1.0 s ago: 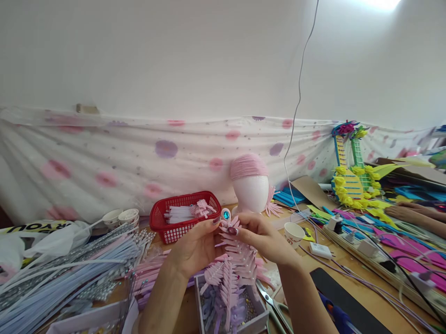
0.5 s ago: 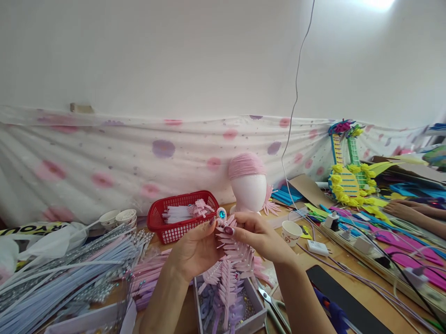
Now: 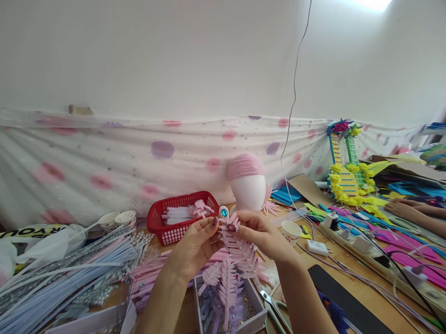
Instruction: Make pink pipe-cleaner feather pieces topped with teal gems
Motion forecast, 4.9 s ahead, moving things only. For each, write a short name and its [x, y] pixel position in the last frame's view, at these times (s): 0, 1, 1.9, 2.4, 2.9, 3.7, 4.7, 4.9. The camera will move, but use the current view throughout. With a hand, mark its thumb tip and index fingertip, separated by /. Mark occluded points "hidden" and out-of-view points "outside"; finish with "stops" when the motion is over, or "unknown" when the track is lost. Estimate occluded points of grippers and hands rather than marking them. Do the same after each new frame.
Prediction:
pink pipe-cleaner feather with teal gem: [236, 243] [236, 242] [224, 239] [223, 246] [232, 247] [226, 242] [230, 244] [230, 241]
left hand: [219, 221]/[222, 222] [219, 236]/[217, 241] [215, 214]/[213, 214] [216, 227]/[212, 229] [221, 236]/[221, 235] [211, 231]/[212, 234] [224, 230]/[218, 232] [223, 227]/[218, 229]
right hand: [228, 231]/[230, 236] [225, 233]/[231, 241] [221, 219]/[222, 224] [220, 229]/[222, 235] [224, 235]/[234, 240] [221, 236]/[229, 239] [225, 236]/[228, 237] [225, 233]/[227, 236]

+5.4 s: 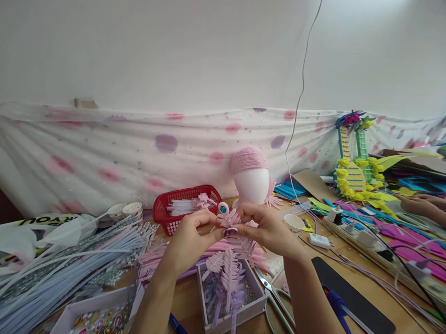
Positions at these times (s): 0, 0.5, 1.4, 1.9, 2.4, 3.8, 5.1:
pink pipe-cleaner feather with teal gem: [232, 234] [234, 228] [234, 224] [234, 236] [231, 225] [235, 227] [224, 222]
left hand: [228, 229]/[227, 232] [231, 219]/[226, 223] [230, 221]/[225, 221] [226, 238]/[225, 233] [225, 220]/[220, 221] [228, 225]/[224, 225] [221, 217]/[215, 221]
right hand: [228, 229]/[234, 229] [228, 224]/[235, 222] [230, 221]/[236, 220] [229, 230]/[233, 227] [227, 221]/[235, 218] [230, 217]/[234, 216] [223, 217]/[226, 215]

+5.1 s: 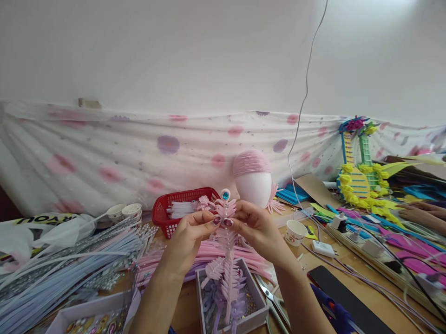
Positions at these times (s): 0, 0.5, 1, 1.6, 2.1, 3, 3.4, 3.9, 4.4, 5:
pink pipe-cleaner feather with teal gem: [226, 227] [229, 232] [235, 226] [234, 223] [235, 220] [231, 220] [228, 217] [225, 217] [223, 217] [222, 221]
left hand: [223, 222]/[217, 226] [228, 232]/[216, 229] [226, 225]/[226, 222] [226, 227]/[223, 221] [232, 229]/[228, 229] [226, 228]/[222, 228] [224, 222]/[219, 224] [221, 222]/[218, 222] [221, 221]/[214, 221] [218, 233]/[214, 231]
right hand: [225, 223]/[228, 220] [226, 227]/[229, 224] [234, 219]/[234, 217] [235, 219]/[235, 217] [235, 219]/[235, 215] [231, 225]/[233, 229] [232, 218]/[231, 225] [231, 217]/[229, 223] [227, 220]/[229, 227] [226, 224]/[229, 231]

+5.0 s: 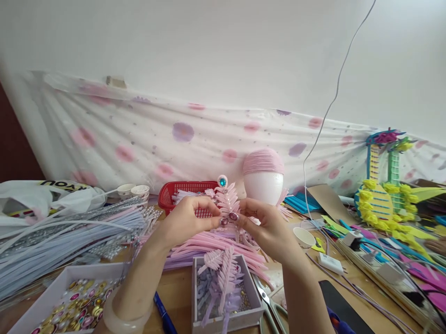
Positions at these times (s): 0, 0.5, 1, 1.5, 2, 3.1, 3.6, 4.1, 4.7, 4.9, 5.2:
pink pipe-cleaner feather with teal gem: [229, 210] [227, 204] [230, 206] [229, 208] [233, 207] [230, 206] [230, 205] [233, 203] [234, 203] [233, 204] [236, 199]
left hand: [224, 220]/[220, 219] [227, 210]/[218, 209] [224, 213]/[226, 213] [220, 216]/[219, 210] [221, 211]/[219, 209] [221, 213]/[221, 216] [224, 214]/[223, 218] [232, 210]/[226, 211] [228, 215]/[223, 217] stops
right hand: [232, 213]/[235, 221] [229, 208]/[231, 216] [230, 212]/[233, 217] [231, 217]/[236, 221] [233, 216]/[238, 219] [229, 217]/[234, 221] [230, 219]/[235, 223] [229, 215]/[224, 209] [230, 219]/[231, 217] [227, 221]/[225, 215] [232, 217]/[233, 216]

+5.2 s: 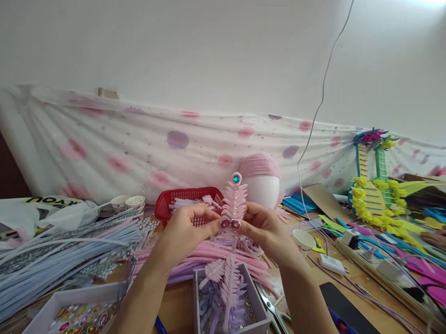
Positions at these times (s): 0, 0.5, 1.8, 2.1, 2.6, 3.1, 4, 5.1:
pink pipe-cleaner feather with teal gem: [234, 208] [234, 209] [239, 208] [235, 215] [243, 205] [243, 205] [242, 204] [238, 204]
left hand: [228, 223]/[223, 225] [228, 229]/[226, 229] [235, 228]/[231, 230] [231, 239]/[227, 237] [236, 219]/[230, 219] [237, 229]/[233, 228] stops
right hand: [231, 228]/[233, 225] [232, 228]/[237, 227] [240, 232]/[241, 223] [237, 240]/[244, 233] [238, 222]/[234, 213] [244, 225]/[242, 217] [242, 224]/[235, 214] [238, 223]/[233, 216]

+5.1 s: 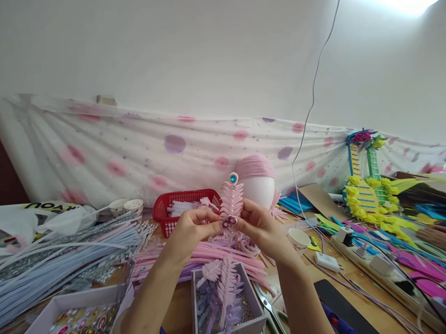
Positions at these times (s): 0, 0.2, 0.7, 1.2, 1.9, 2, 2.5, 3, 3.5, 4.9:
pink pipe-cleaner feather with teal gem: [231, 205] [232, 208] [231, 211] [231, 211] [241, 204] [241, 204] [240, 202] [215, 221] [218, 253] [221, 237]
left hand: [232, 227]/[224, 228] [230, 233]/[227, 232] [223, 237]/[223, 237] [227, 238]/[226, 238] [231, 225]/[228, 230] [230, 227]/[228, 230] [236, 222]/[228, 223] [217, 206]/[215, 206] [233, 237]/[226, 235] [219, 231]/[219, 236]
right hand: [230, 222]/[227, 216] [231, 223]/[232, 220] [231, 221]/[231, 221] [231, 223]/[231, 222] [240, 216]/[237, 213] [240, 216]/[237, 213] [237, 215]/[235, 213] [217, 234]/[227, 238] [229, 221]/[230, 231] [225, 229]/[224, 229]

